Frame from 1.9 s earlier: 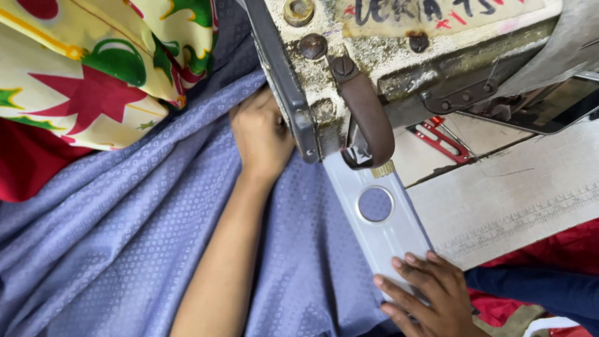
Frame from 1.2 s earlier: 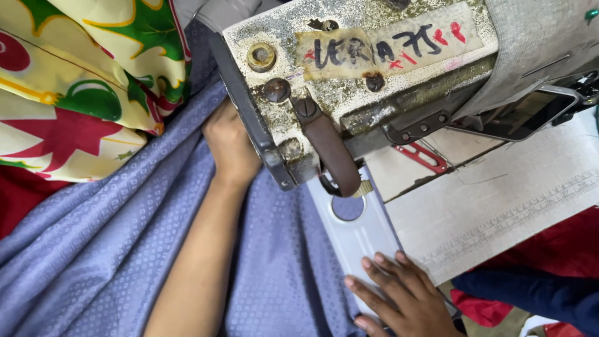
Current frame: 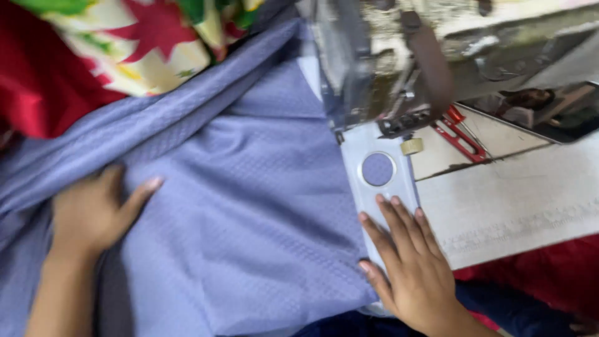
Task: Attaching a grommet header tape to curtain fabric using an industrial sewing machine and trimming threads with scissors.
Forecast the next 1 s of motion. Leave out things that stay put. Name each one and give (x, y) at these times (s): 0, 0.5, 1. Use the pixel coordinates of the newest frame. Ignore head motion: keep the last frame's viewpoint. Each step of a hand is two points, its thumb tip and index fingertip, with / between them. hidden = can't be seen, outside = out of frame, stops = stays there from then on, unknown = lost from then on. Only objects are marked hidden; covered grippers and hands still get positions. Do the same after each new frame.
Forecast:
lavender curtain with grommet header tape: (243, 201) (190, 219) (188, 222)
left hand: (159, 191)/(123, 191) (305, 127)/(319, 102) (296, 133)/(324, 115)

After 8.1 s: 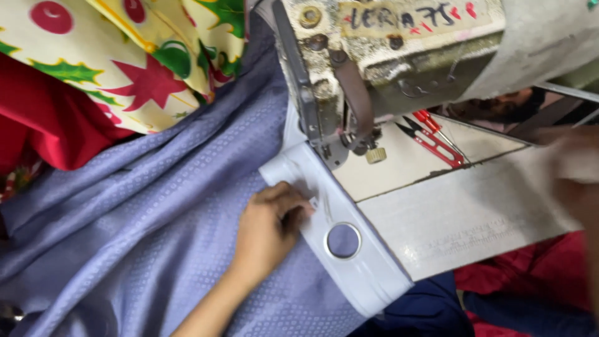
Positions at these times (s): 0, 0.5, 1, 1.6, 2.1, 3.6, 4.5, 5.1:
lavender curtain with grommet header tape: (206, 225) (192, 227) (189, 223) (196, 218) (195, 221) (106, 221) (158, 204) (243, 252)
red thread snips: (432, 143) (391, 167) (307, 209) (317, 197) (313, 206) (279, 215) (322, 274) (481, 226)
left hand: (308, 211)/(309, 210) (298, 199)/(299, 202) (298, 192)/(297, 194) (296, 189)/(296, 194) (297, 192)/(296, 196) (181, 254)/(214, 237) (236, 230)/(240, 227) (236, 206)/(217, 163)

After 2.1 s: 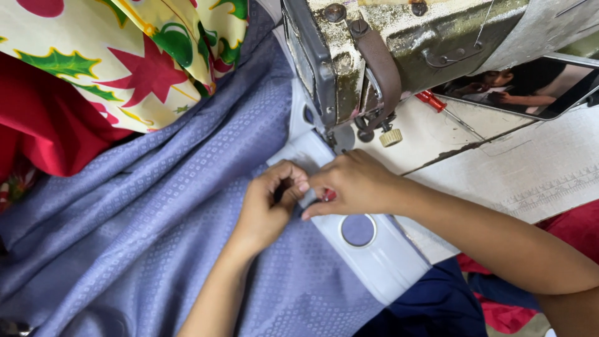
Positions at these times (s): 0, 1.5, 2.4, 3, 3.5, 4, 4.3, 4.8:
lavender curtain with grommet header tape: (206, 220) (117, 224) (170, 203) (258, 248) (245, 255) (239, 259) (213, 267) (215, 258)
red thread snips: (327, 195) (296, 206) (351, 263) (501, 202) (434, 275) (457, 297) (463, 284) (468, 278)
left hand: (309, 182)/(307, 186) (203, 252)/(231, 234) (258, 223)/(257, 221) (246, 201)/(222, 158) (231, 232)/(205, 187) (233, 246)/(206, 200) (350, 312)/(340, 254) (396, 262)/(388, 254)
right hand: (311, 219)/(324, 197) (299, 223)/(302, 196) (325, 307)/(324, 255) (457, 213)/(466, 190) (411, 277)/(404, 223) (456, 277)/(421, 255) (432, 285)/(413, 280) (427, 273)/(422, 284)

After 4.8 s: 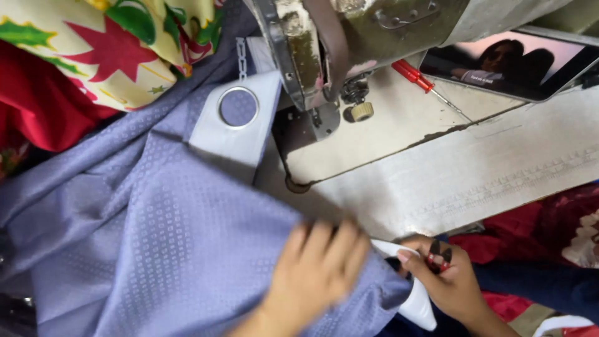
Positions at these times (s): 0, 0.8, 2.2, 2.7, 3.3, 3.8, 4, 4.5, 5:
lavender curtain with grommet header tape: (192, 229) (191, 219) (193, 216) (189, 215) (191, 212) (193, 207) (168, 220) (197, 246) (197, 215)
red thread snips: (438, 258) (420, 251) (391, 258) (418, 245) (429, 283) (443, 328) (446, 314) (451, 286) (419, 317)
left hand: (361, 237)/(355, 230) (361, 254)/(356, 266) (355, 267)/(347, 282) (355, 280)/(339, 296) (342, 279)/(345, 266) (322, 324)/(322, 311) outside/(386, 310) (103, 216)/(126, 206) (220, 261)/(227, 228)
right hand: (401, 254)/(397, 265) (405, 249)/(397, 238) (387, 247)/(391, 278) (379, 266)/(381, 232) (378, 313)/(377, 300) outside/(394, 312) outside (422, 290)/(439, 282) (403, 317)/(401, 261)

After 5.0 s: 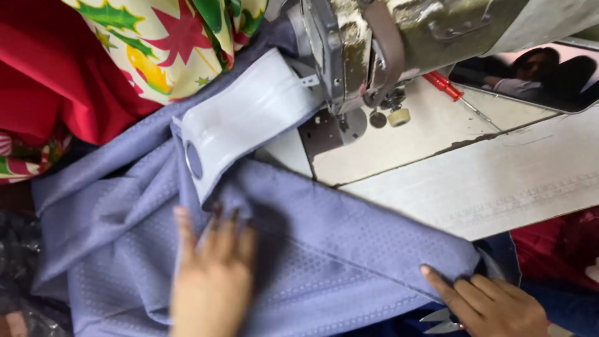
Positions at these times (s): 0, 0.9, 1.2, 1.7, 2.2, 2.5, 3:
lavender curtain with grommet header tape: (229, 211) (230, 225) (231, 223) (236, 221) (220, 228) stops
red thread snips: (447, 321) (437, 197) (418, 225) (385, 217) (415, 203) (441, 217) (395, 220)
left hand: (249, 257)/(256, 225) (367, 280)/(391, 250) (387, 298)/(394, 251) (394, 299)/(393, 252) (387, 239)/(379, 203) (373, 211)/(375, 214) (361, 206)/(366, 213)
right hand: (431, 320)/(428, 265) (444, 187)/(415, 186) (410, 226)/(388, 212) (397, 202)/(380, 207) (386, 211)/(402, 194) (426, 228)/(432, 208) (374, 222)/(400, 220)

